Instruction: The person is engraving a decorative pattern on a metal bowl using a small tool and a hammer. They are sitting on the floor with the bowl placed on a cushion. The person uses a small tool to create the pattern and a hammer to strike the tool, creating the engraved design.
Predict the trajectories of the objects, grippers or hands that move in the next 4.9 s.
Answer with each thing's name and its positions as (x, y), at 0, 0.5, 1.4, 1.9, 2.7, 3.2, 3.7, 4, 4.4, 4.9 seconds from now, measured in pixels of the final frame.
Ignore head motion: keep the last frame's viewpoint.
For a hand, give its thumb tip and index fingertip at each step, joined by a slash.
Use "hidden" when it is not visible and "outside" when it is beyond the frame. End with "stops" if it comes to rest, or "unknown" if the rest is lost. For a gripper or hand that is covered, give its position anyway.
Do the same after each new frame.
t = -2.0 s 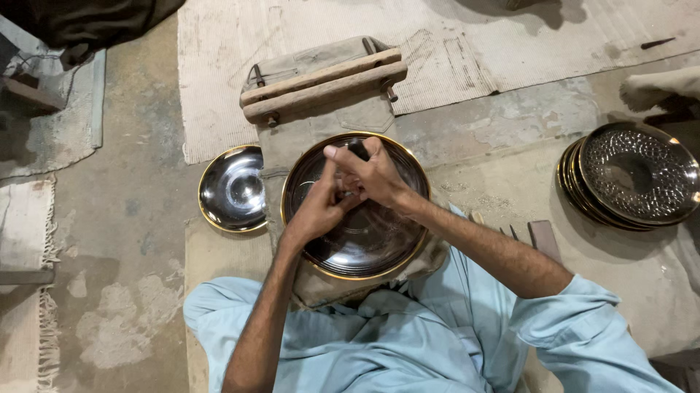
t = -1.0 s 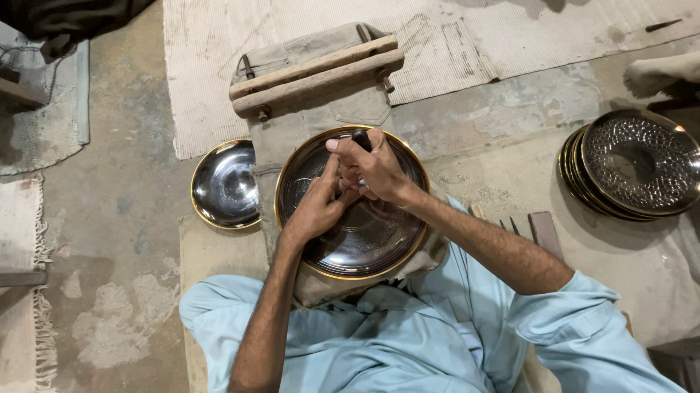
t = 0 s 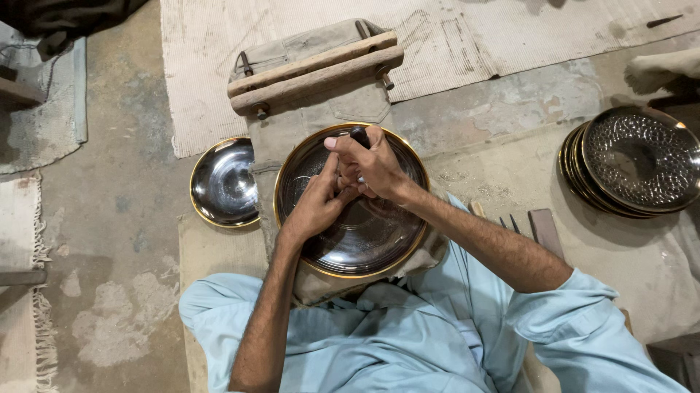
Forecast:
black metal divider compass: (358, 154) (349, 159) (341, 193) (340, 191) (338, 188) (339, 198) (349, 205) (351, 214) (354, 228) (314, 198)
left hand: (359, 189)/(345, 138) (359, 193)/(340, 144) (350, 194)/(350, 181) (306, 183)/(299, 174) (289, 186)/(288, 178) stops
right hand: (333, 142)/(355, 168) (328, 153)/(345, 178) (354, 175)/(355, 176) (365, 208)/(371, 206) (332, 157)/(353, 160) (346, 162)/(364, 161) (384, 178)/(391, 173) (391, 201)/(392, 182) (378, 219)/(375, 199) (341, 174)/(336, 172)

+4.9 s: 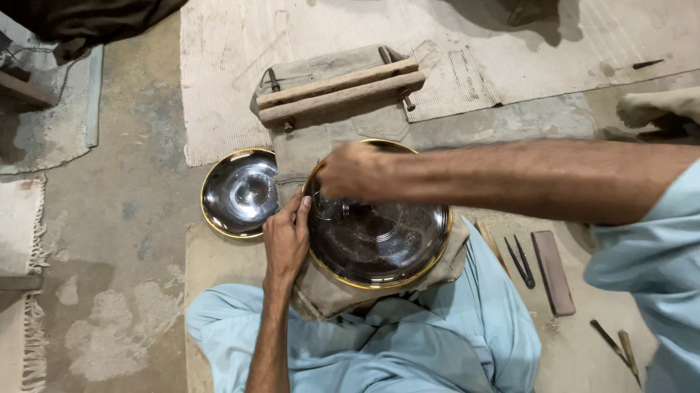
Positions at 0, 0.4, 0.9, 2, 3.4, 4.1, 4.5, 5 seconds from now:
large dark metal bowl with gold rim: (377, 214) (375, 212) (375, 216) (375, 203) (356, 208) stops
black metal divider compass: (345, 204) (456, 246) (551, 281) (546, 333) stops
black metal divider compass: (521, 262) (521, 262) (521, 262) (524, 260) (387, 234) (399, 227) (410, 217) (408, 217)
left hand: (305, 198)/(301, 185) (304, 198)/(301, 186) (306, 200)/(302, 190) (320, 242)/(315, 261) (371, 236)/(368, 210) (392, 234)/(389, 220) (401, 227)/(399, 213) (400, 227)/(399, 213)
right hand: (357, 186)/(353, 184) (373, 187)/(376, 185) (534, 291)/(541, 269) (521, 257)/(523, 247) (417, 224)/(400, 217) (408, 219)/(393, 217) (407, 207)/(400, 214) (408, 204)/(401, 213)

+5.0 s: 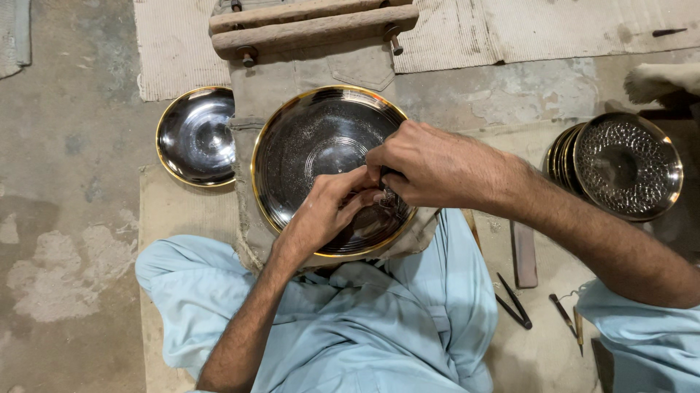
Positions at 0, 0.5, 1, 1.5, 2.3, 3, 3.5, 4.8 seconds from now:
black metal divider compass: (387, 195) (388, 195) (389, 198) (365, 212) (357, 214) (350, 215) (346, 215) hidden
left hand: (382, 196)/(382, 179) (382, 198)/(383, 181) (378, 202)/(381, 184) (365, 207)/(361, 201) (355, 210)/(360, 201) (340, 221)/(347, 205) (340, 222)/(345, 206) (326, 224)/(332, 212)
right hand: (393, 172)/(384, 181) (392, 172)/(385, 182) (394, 204)/(383, 181) (374, 207)/(360, 200) (381, 213)/(367, 201) (372, 226)/(363, 217) (367, 218)/(355, 218) (359, 220)/(349, 220)

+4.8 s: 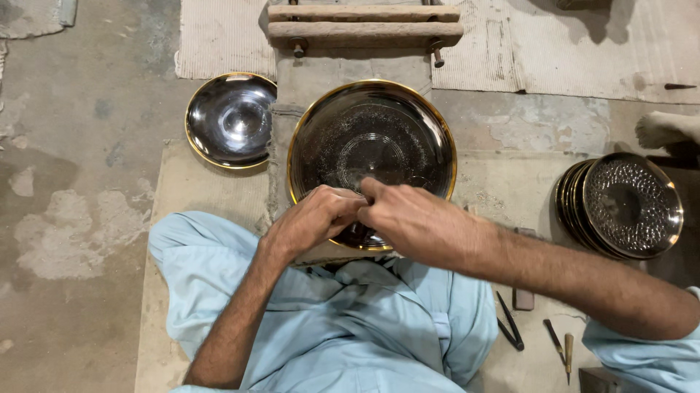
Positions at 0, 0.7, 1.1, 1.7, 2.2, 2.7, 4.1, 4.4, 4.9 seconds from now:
left hand: (352, 219)/(361, 208) (356, 220)/(357, 213) (363, 219)/(375, 207) (370, 218)/(378, 204) (369, 218)/(379, 204) (353, 224)/(366, 214) (369, 214)/(377, 198) (361, 217)/(378, 200) (363, 219)/(368, 211)
right hand: (390, 219)/(378, 218) (387, 234)/(372, 219) (391, 233)/(388, 220) (392, 222)/(380, 214) (392, 220)/(376, 212) (390, 232)/(379, 223) (374, 219)/(382, 197) (372, 221)/(373, 197) (356, 193)/(367, 178)

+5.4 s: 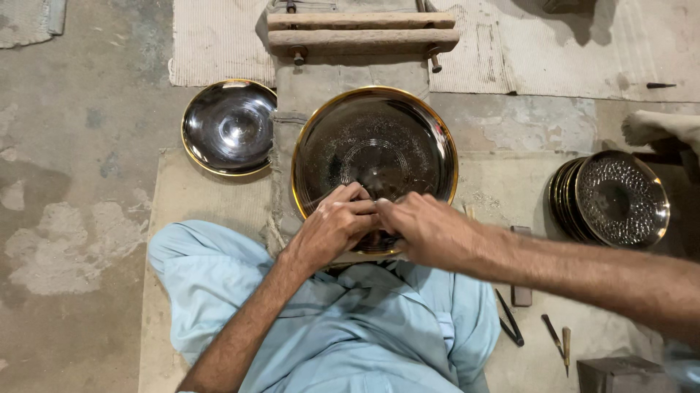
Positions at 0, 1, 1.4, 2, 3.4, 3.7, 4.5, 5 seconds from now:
left hand: (367, 235)/(385, 225) (305, 163)/(296, 146) (306, 164)/(296, 149) (305, 165)/(295, 147) (389, 213)/(394, 189) (390, 208)/(390, 198) (389, 215)/(389, 201) (380, 220)/(383, 206)
right hand: (402, 237)/(391, 217) (382, 247)/(381, 236) (353, 226)/(358, 223) (381, 217)/(384, 212) (408, 211)/(392, 198) (405, 210)/(388, 199) (415, 205)/(390, 198) (398, 216)/(387, 203)

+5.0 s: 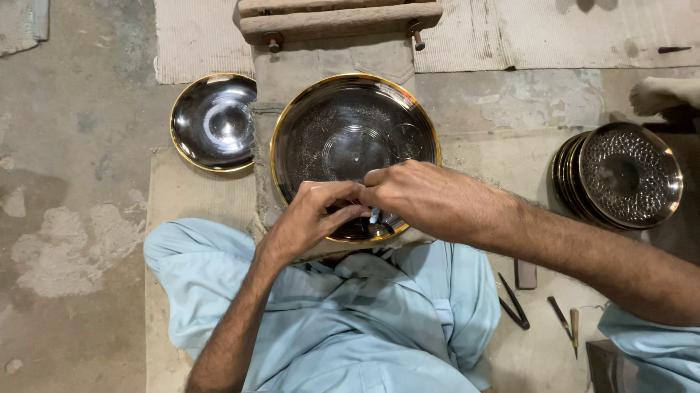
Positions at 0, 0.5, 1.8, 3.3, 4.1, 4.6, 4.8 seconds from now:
black metal divider compass: (376, 216) (371, 219) (353, 212) hidden (358, 222) stops
left hand: (365, 212)/(368, 198) (362, 214)/(362, 201) (344, 207)/(350, 185) (335, 220)/(334, 212) (345, 215)/(348, 203) stops
right hand: (380, 208)/(368, 196) (380, 212)/(376, 204) (376, 210)/(362, 198) (353, 216)/(335, 210) (350, 214)/(333, 205) (358, 208)/(345, 205) (359, 208)/(346, 205)

